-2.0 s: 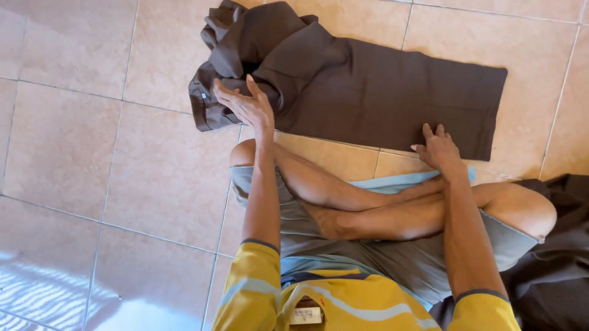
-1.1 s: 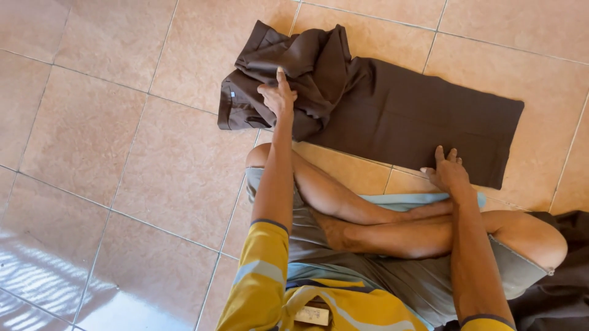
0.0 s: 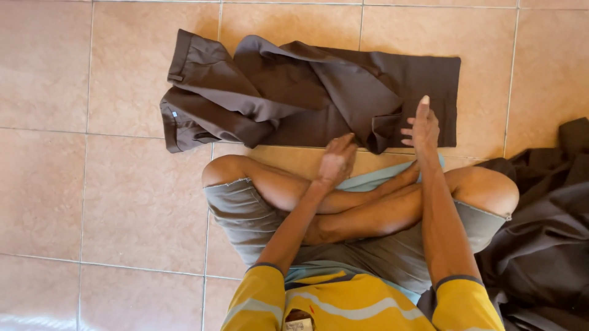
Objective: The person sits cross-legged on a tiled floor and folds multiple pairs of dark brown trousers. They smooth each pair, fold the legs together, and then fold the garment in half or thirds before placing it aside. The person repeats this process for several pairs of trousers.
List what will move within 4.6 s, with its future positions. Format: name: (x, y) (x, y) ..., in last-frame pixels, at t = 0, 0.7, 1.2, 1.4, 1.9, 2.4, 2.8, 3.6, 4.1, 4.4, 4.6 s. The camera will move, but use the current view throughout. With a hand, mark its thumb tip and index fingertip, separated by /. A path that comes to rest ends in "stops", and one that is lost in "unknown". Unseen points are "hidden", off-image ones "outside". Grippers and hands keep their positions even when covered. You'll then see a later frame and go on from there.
dark brown trousers: (313, 97) (311, 94) (307, 99) (309, 99) (316, 96) (308, 96) (311, 97) (310, 93) (313, 95) (304, 91) (281, 89)
left hand: (355, 148)/(355, 145) (255, 134)/(250, 132) (225, 120)/(223, 131) (267, 128)/(258, 136) (208, 61)/(209, 60) (242, 124)/(226, 126) (247, 128)/(221, 130) (319, 137)/(320, 133) (314, 143)/(319, 141) (322, 146)/(325, 135) (322, 148)/(323, 139)
right hand: (419, 101)/(413, 112) (469, 109)/(452, 109) (461, 117)/(462, 117) (486, 104)/(469, 119) (494, 51)/(517, 53) (448, 119)/(455, 119) (451, 121)/(458, 120) (455, 114)/(462, 118) (456, 120)/(462, 119) (453, 81)/(454, 79) (375, 59)/(375, 53)

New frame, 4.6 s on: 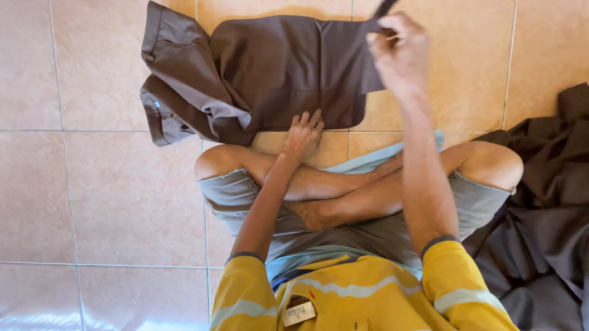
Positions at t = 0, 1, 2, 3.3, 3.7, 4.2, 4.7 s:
dark brown trousers: (271, 74) (317, 73) (318, 76) (296, 77) (289, 76) (314, 84) (314, 81)
left hand: (318, 134)/(319, 124) (339, 145)/(336, 132) (226, 77)/(215, 87) (285, 99)/(260, 74) (291, 100)/(264, 76) (284, 93)/(255, 78) (368, 116)/(355, 112)
right hand: (374, 36)/(374, 28) (463, 76)/(477, 68) (332, 118)/(341, 95) (339, 112)/(347, 99) (417, 76)/(425, 77) (443, 87)/(458, 93) (455, 81)/(460, 89)

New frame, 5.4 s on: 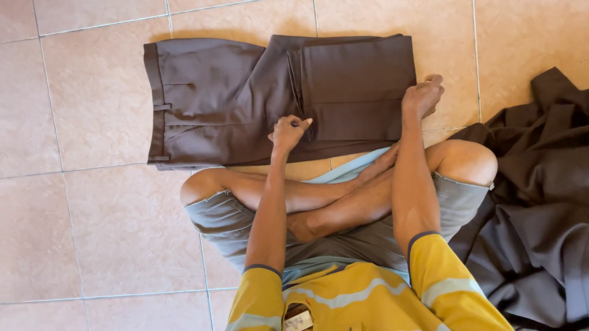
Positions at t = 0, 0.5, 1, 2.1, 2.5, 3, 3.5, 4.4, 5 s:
dark brown trousers: (281, 99) (275, 97) (277, 95) (248, 101) (271, 95) (300, 92) (295, 96) (296, 92) (291, 93)
left hand: (309, 124)/(303, 125) (306, 110)/(301, 115) (300, 115)/(297, 118) (311, 150)/(310, 144) (314, 147)/(325, 148) (255, 124)/(249, 128) (314, 131)/(287, 106) (351, 142)/(344, 111) (341, 139)/(337, 115)
right hand: (422, 83)/(428, 80) (363, 103)/(388, 77) (392, 82)/(415, 76) (249, 87)/(247, 81) (338, 99)/(346, 100) (369, 98)/(371, 104) (368, 86)/(366, 89) (368, 24)/(359, 22) (348, 93)/(369, 77)

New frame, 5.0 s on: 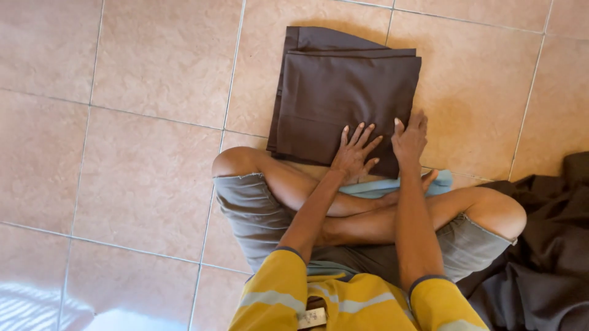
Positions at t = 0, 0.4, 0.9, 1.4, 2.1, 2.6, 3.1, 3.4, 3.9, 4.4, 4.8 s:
dark brown trousers: (343, 101) (354, 98) (345, 98) (324, 61) (357, 89) (360, 89) (371, 91) (376, 94) (379, 98) (376, 96) (373, 95)
left hand: (378, 160)/(382, 137) (302, 113)/(274, 107) (309, 75)/(302, 61) (368, 84)/(386, 58) (330, 151)/(326, 139) (300, 125)/(288, 116) (296, 120)/(283, 120) (328, 154)/(322, 150) (293, 97)/(287, 89) (296, 83)/(299, 77) (295, 78)/(296, 79)
right hand: (398, 119)/(422, 109) (393, 136)/(414, 131) (393, 132)/(415, 126) (405, 125)/(401, 128) (406, 137)/(411, 138) (391, 140)/(408, 143) (408, 134)/(440, 133) (430, 128)/(465, 117) (339, 171)/(345, 147) stops

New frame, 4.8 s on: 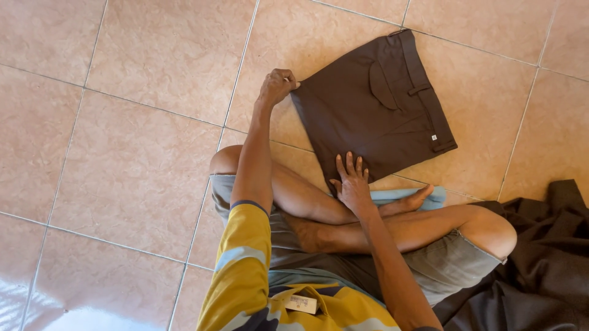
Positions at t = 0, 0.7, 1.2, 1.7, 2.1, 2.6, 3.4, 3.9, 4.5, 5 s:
dark brown trousers: (371, 109) (374, 112) (372, 113) (355, 101) (361, 112) stops
left hand: (296, 85)/(297, 87) (296, 88)/(272, 83) (305, 126)/(293, 102) (329, 140)/(304, 115) (333, 140)/(309, 110) (335, 142)/(309, 110) (334, 139)/(309, 106) (334, 138)/(309, 106) (297, 117)/(289, 115) (307, 117)/(278, 110)
right hand: (330, 182)/(337, 156) (331, 183)/(338, 157) (335, 185)/(336, 167) (400, 141)/(419, 140) (381, 149)/(414, 135) (376, 140)/(400, 123) (392, 142)/(414, 147) (396, 141)/(414, 146) (395, 140)/(415, 145) (398, 139)/(425, 144)

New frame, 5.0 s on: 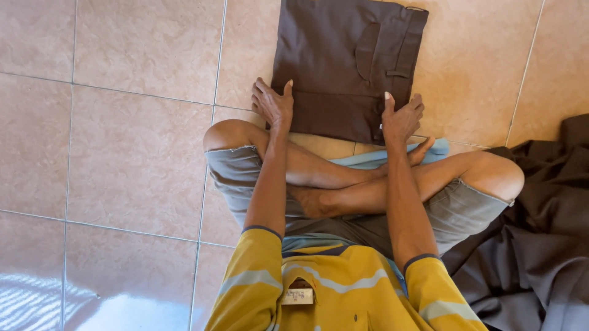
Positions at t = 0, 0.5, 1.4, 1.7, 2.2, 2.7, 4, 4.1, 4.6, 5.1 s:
dark brown trousers: (347, 70) (343, 69) (344, 70) (345, 71) (345, 71) (346, 70) (348, 73) (349, 73) (337, 72) (178, 98)
left hand: (291, 84)/(261, 80) (294, 87)/(267, 86) (298, 87)/(271, 86) (289, 87)/(274, 86) (292, 87)/(273, 87) (290, 86)/(273, 86) (292, 87)/(276, 80) (291, 86)/(277, 79) (274, 86)/(265, 79) (120, 154)/(116, 178)
right hand: (388, 94)/(417, 95) (384, 96)/(406, 102) (383, 92)/(408, 103) (383, 95)/(406, 101) (387, 96)/(407, 101) (387, 96)/(405, 103) (383, 95)/(405, 100) (384, 94)/(404, 96) (388, 67)/(398, 66) (243, 56)/(262, 56)

